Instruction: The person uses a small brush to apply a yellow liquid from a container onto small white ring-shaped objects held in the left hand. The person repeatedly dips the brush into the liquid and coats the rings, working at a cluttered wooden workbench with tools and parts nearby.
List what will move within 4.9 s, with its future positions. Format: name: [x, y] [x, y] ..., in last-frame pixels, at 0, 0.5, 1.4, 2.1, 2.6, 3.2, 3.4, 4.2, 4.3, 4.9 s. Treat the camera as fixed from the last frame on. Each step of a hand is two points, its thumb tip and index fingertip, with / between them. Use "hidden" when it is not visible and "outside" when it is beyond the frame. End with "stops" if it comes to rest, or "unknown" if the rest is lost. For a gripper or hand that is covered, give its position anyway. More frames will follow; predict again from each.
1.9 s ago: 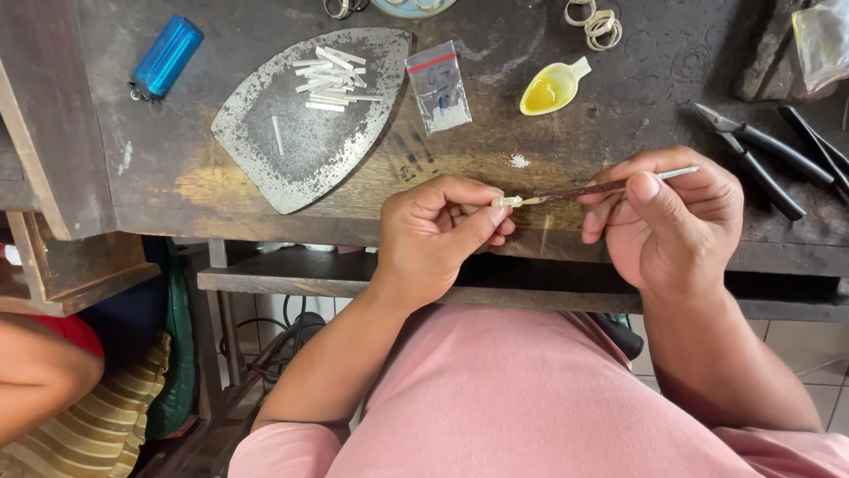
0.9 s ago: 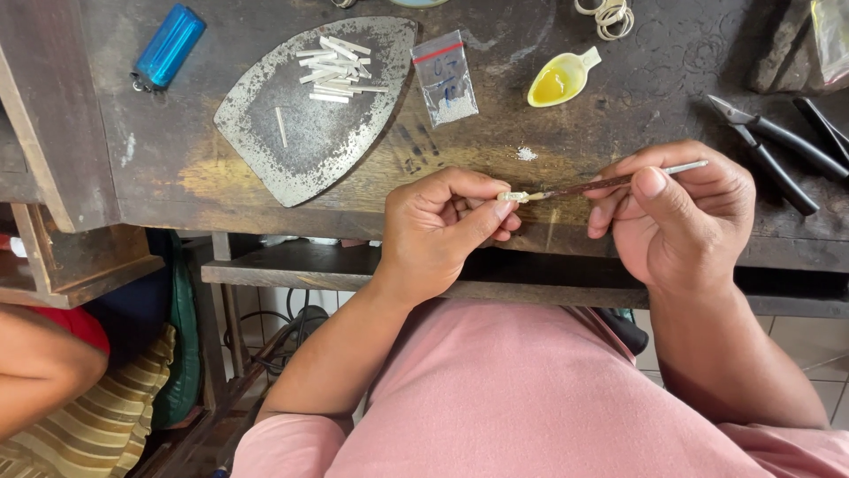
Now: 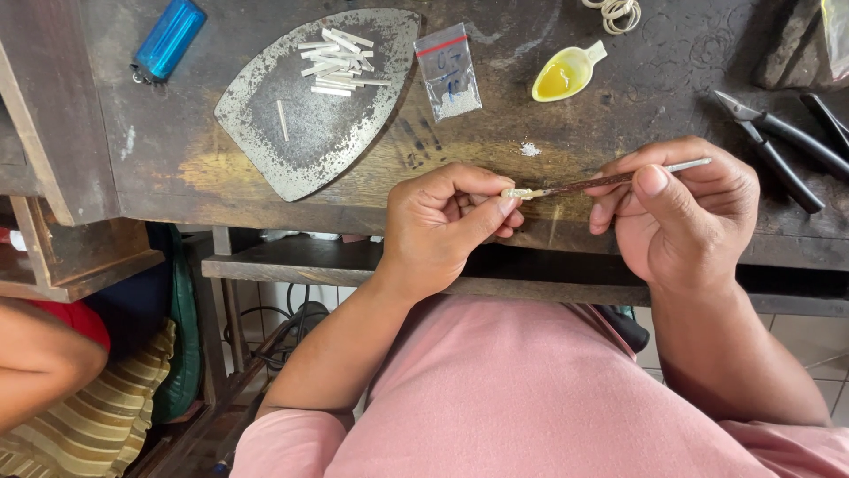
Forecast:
thin brown-handled brush: [620, 178] [672, 158] [613, 129] [610, 160] [609, 158] [611, 158] [609, 159] [608, 161] [611, 159] [620, 155]
small white ring: [517, 194] [513, 194] [505, 157] [507, 163] [507, 163] [508, 164] [508, 164] [510, 166] stops
left hand: [512, 203]/[508, 195] [505, 199]/[506, 189] [497, 149]/[500, 143] [496, 156]/[503, 153] [496, 155]/[504, 154] [497, 156]/[503, 153] [497, 155]/[504, 152] [505, 161]/[507, 148] stops
right hand: [643, 172]/[620, 172] [701, 154]/[680, 154] [623, 124]/[622, 122] [627, 166]/[617, 146] [624, 163]/[614, 144] [622, 163]/[616, 144] [622, 163]/[615, 146] [621, 164]/[612, 148] [623, 162]/[614, 147] [637, 156]/[629, 146]

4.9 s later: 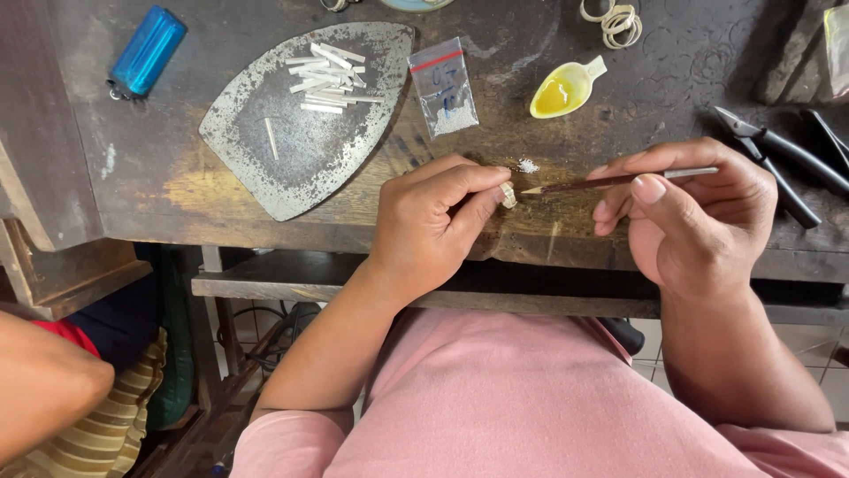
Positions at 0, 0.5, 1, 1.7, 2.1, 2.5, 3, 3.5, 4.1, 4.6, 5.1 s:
thin brown-handled brush: [620, 181] [628, 174] [628, 173] [690, 88] [658, 61] [664, 59] [690, 118] [607, 195] [608, 204] [659, 79] [660, 77]
small white ring: [507, 195] [505, 208] [508, 202] [509, 191] [520, 175] [515, 174] [503, 166] stops
left hand: [503, 189]/[505, 176] [501, 203]/[506, 191] [499, 205]/[500, 193] [511, 200]/[504, 199] [523, 186]/[515, 174] [520, 182]/[511, 171] [495, 177]/[498, 173] [495, 184]/[500, 176] [497, 179]/[499, 176] [500, 174]/[504, 178] [501, 171]/[504, 173]
right hand: [637, 183]/[629, 171] [651, 172]/[638, 170] [648, 172]/[636, 168] [712, 82]/[698, 91] [674, 48]/[663, 58] [675, 47]/[668, 56] [704, 116]/[704, 105] [617, 200]/[619, 192] [620, 206]/[617, 199] [677, 71]/[672, 72] [676, 71]/[677, 73]

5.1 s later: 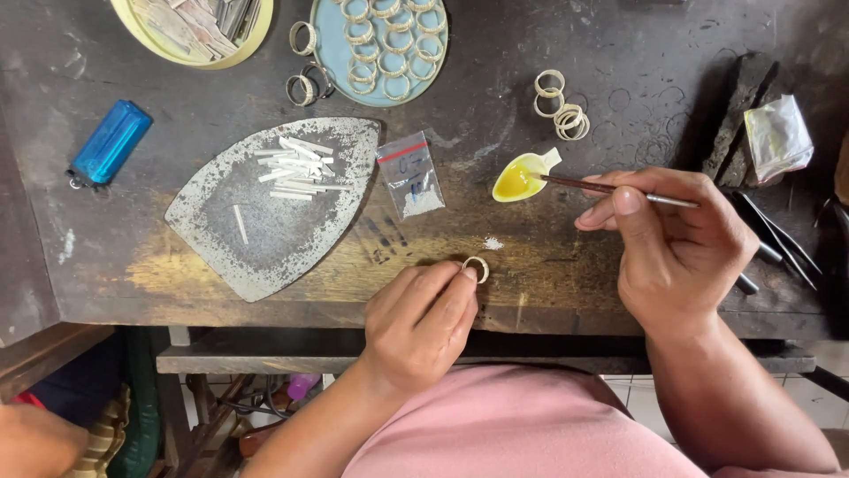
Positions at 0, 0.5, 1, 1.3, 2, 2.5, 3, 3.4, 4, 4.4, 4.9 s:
thin brown-handled brush: [610, 190] [570, 293] [563, 294] [563, 292] [565, 298] [607, 191] [609, 195] [582, 270] [583, 265] [585, 251] [573, 245]
small white ring: [475, 271] [469, 265] [470, 266] [470, 267] [471, 266] [479, 280] [476, 276] [478, 287] [479, 289] [475, 273] [475, 269]
right hand: [624, 187]/[625, 186] [586, 300]/[580, 286] [570, 299]/[568, 290] [571, 296]/[571, 288] [573, 304]/[569, 294] [621, 187]/[616, 187] [620, 194]/[622, 195] [606, 271]/[594, 262] [603, 264]/[594, 256] [600, 249]/[594, 242] [581, 244]/[576, 236]

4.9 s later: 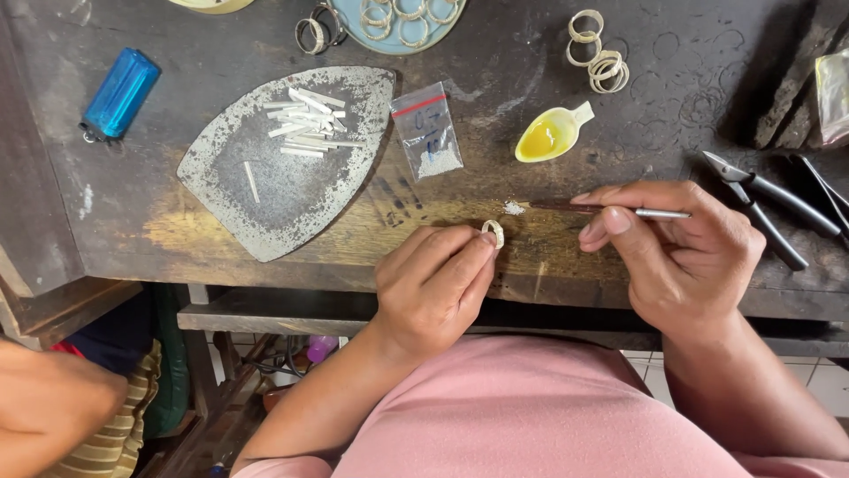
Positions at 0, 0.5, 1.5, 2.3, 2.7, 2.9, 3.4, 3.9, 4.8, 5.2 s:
thin brown-handled brush: [601, 210] [605, 211] [590, 209] [592, 219] [597, 221] [604, 234] [592, 241] stops
small white ring: [492, 234] [489, 239] [484, 252] [483, 258] [485, 257] [484, 263] [490, 258] stops
left hand: [491, 237]/[490, 242] [489, 241]/[488, 246] [487, 258]/[481, 272] [483, 258]/[478, 273] [484, 261]/[480, 274] [486, 265]/[483, 274] [488, 261]/[486, 265] stops
right hand: [610, 208]/[604, 201] [613, 208]/[606, 201] [600, 212]/[597, 204] [603, 215]/[597, 210] [608, 219]/[604, 211] [621, 235]/[613, 223] [610, 248]/[600, 229] [609, 251]/[602, 226] [612, 260]/[604, 228] [611, 261]/[610, 230]

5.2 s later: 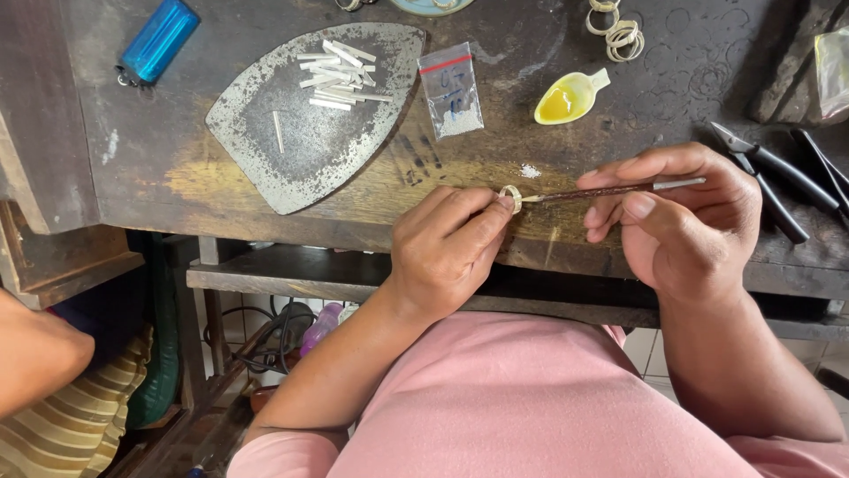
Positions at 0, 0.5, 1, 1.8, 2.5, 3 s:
right hand: [625, 204]/[625, 175] [629, 202]/[625, 176] [625, 187]/[620, 186] [625, 193]/[618, 184] stops

